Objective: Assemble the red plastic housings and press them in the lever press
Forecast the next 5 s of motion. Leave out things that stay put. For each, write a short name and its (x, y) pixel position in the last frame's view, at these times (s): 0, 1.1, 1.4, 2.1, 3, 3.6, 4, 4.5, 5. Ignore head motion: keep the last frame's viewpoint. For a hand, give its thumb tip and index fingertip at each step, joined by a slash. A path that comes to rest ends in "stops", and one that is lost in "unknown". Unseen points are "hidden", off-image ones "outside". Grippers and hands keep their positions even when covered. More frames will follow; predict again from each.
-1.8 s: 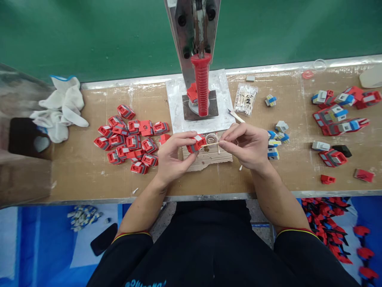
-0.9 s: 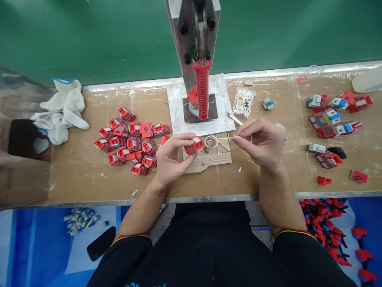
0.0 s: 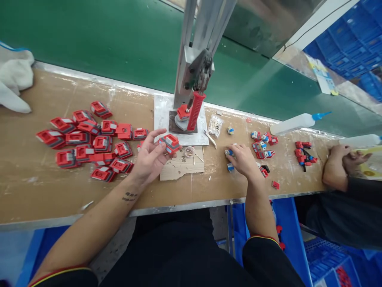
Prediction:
red plastic housing: (170, 144) (176, 151) (180, 153) (187, 163) (186, 166) (179, 160) (182, 140) (257, 80) hidden
red plastic housing with insert: (183, 112) (183, 112) (183, 112) (183, 112) (183, 112) (183, 112) (183, 112) (191, 113) (250, 145)
white and blue plastic insert: (230, 153) (196, 153) (191, 152) (195, 168) (196, 169) (179, 172) (180, 150) hidden hidden
lever press with red handle: (197, 93) (197, 93) (197, 93) (197, 93) (197, 93) (197, 93) (197, 93) (240, 39) (209, 54)
left hand: (165, 143)/(166, 132) (172, 151)/(178, 142) (180, 160)/(181, 148) (186, 168)/(181, 161) (191, 191)/(179, 171) (188, 181)/(184, 155) (178, 159)/(182, 143) unknown
right hand: (227, 156)/(224, 151) (194, 157)/(189, 151) (191, 152)/(192, 164) (199, 161)/(193, 167) (203, 164)/(181, 157) (182, 180)/(179, 150) (190, 132)/(195, 114) (180, 120)/(185, 106) (241, 143)/(222, 130)

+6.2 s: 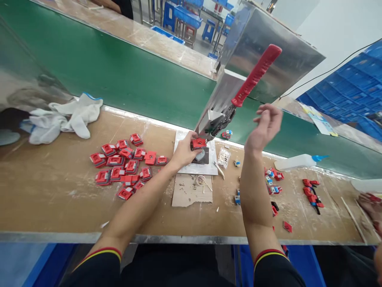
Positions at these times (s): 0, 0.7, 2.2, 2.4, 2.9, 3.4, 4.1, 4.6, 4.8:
red plastic housing: (199, 143) (200, 146) (200, 146) (200, 146) (197, 151) (201, 150) (206, 148) stops
lever press with red handle: (224, 116) (217, 130) (218, 133) (218, 134) (211, 131) (212, 131) (216, 130) (218, 134) (218, 134)
left hand: (200, 151)/(198, 139) (200, 151)/(203, 142) (200, 152)/(202, 142) (201, 152)/(201, 142) (198, 154)/(200, 142) (179, 168)/(181, 150) (175, 175)/(175, 170) (162, 178)/(168, 174) (168, 178)/(171, 173)
right hand: (262, 113)/(261, 103) (207, 147)/(204, 154) (211, 148)/(212, 156) (206, 148)/(211, 157) (201, 140)/(204, 145) (208, 133)/(206, 141) (209, 138)/(210, 144) (213, 142)/(213, 146) (214, 144)/(214, 146)

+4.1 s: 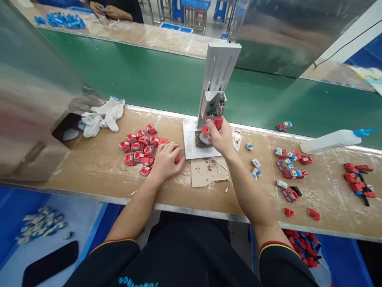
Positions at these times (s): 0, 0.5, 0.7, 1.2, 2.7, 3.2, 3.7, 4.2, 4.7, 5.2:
red plastic housing: (177, 159) (175, 158) (178, 158) (205, 156) (203, 153) (207, 157) (205, 166) (202, 164) stops
cotton swab: hidden hidden hidden hidden (218, 160) (231, 156) (215, 163) (208, 164) (212, 164) (217, 160)
left hand: (183, 158)/(184, 154) (173, 161)/(178, 158) (177, 161)/(180, 156) (201, 163)/(205, 156) (204, 164)/(199, 154) (208, 167)/(198, 160) (209, 159)/(205, 169) (204, 154)/(207, 168) stops
right hand: (205, 119)/(211, 126) (210, 122)/(214, 127) (210, 123)/(215, 127) (231, 148)/(232, 142) (219, 160)/(220, 164) (234, 156)/(238, 158) (223, 162)/(227, 165) (213, 164)/(217, 166) (215, 165)/(219, 167) (220, 160)/(221, 164)

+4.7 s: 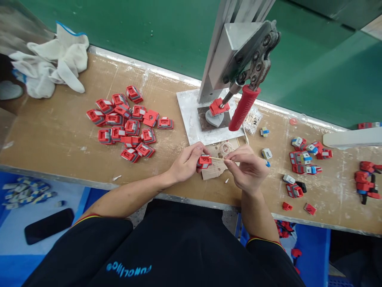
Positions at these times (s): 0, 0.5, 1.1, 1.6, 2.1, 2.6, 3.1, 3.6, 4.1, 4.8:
white and blue plastic insert: (267, 154) (267, 154) (267, 154) (267, 154) (267, 154) (267, 154) (267, 154) (267, 154) (275, 162) (232, 172)
cotton swab: (217, 159) (223, 148) (216, 164) (214, 164) (218, 163) (216, 165) (228, 148) (235, 149) stops
left hand: (207, 144)/(207, 157) (206, 143)/(206, 155) (206, 146)/(207, 159) (205, 146)/(207, 159) (206, 147)/(206, 160) (208, 148)/(206, 160) (206, 146)/(202, 159) (202, 139)/(205, 152) (206, 153)/(216, 155) (206, 161)/(217, 159)
right hand: (221, 159)/(227, 164) (227, 148)/(227, 153) (221, 164)/(226, 166) (218, 164)/(223, 168) (223, 164)/(228, 168) (220, 166)/(226, 171) (229, 148)/(230, 152) (283, 152)/(287, 145) (269, 166)/(277, 153) (222, 182)/(230, 165)

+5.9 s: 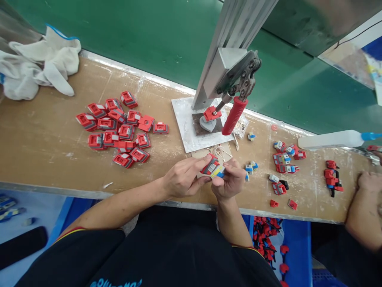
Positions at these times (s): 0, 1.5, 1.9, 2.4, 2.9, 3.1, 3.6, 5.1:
red plastic housing: (213, 114) (213, 114) (213, 114) (213, 114) (213, 114) (213, 114) (232, 107) hidden
red plastic housing: (210, 166) (209, 171) (216, 172) (211, 144) (204, 127) (204, 127) (203, 124) (211, 114)
white and blue plastic insert: (218, 172) (213, 183) (212, 182) hidden hidden hidden hidden hidden
lever press with red handle: (236, 92) (236, 92) (236, 92) (236, 92) (271, 59) (249, 59) (249, 59) (252, 73)
left hand: (210, 181)/(215, 156) (211, 185)/(216, 168) (212, 186)/(211, 175) (204, 149)/(207, 144) (193, 128)/(204, 128) (193, 129)/(205, 128) (194, 127)/(201, 125) (209, 119)/(211, 107)
right hand: (212, 182)/(221, 166) (226, 191)/(215, 163) (229, 164)/(208, 168) (254, 149)/(234, 139) unknown

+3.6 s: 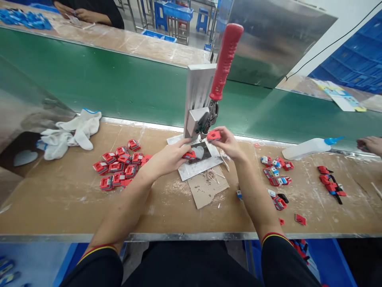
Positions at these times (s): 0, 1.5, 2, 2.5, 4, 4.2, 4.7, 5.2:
red plastic housing: (214, 136) hidden hidden (259, 141) stops
red plastic housing: (190, 155) (197, 146) stops
red plastic housing: (159, 162) (159, 162) (159, 162) (159, 162) (191, 171) (198, 172) (198, 180) (198, 180)
lever press with red handle: (208, 114) (209, 122) (208, 125) (208, 126) (208, 130) stops
left hand: (185, 158)/(191, 155) (197, 149)/(197, 139) (199, 150)/(198, 140) (199, 150)/(198, 141) (192, 179)/(188, 165) (201, 178)/(199, 167) (203, 186)/(201, 176) (203, 186)/(200, 176)
right hand: (209, 141)/(210, 131) (221, 119)/(226, 107) (235, 145)/(229, 137) (210, 142)/(211, 150) (212, 174)/(211, 177) (219, 173)/(221, 176) (213, 178)/(219, 181) (213, 178)/(218, 182)

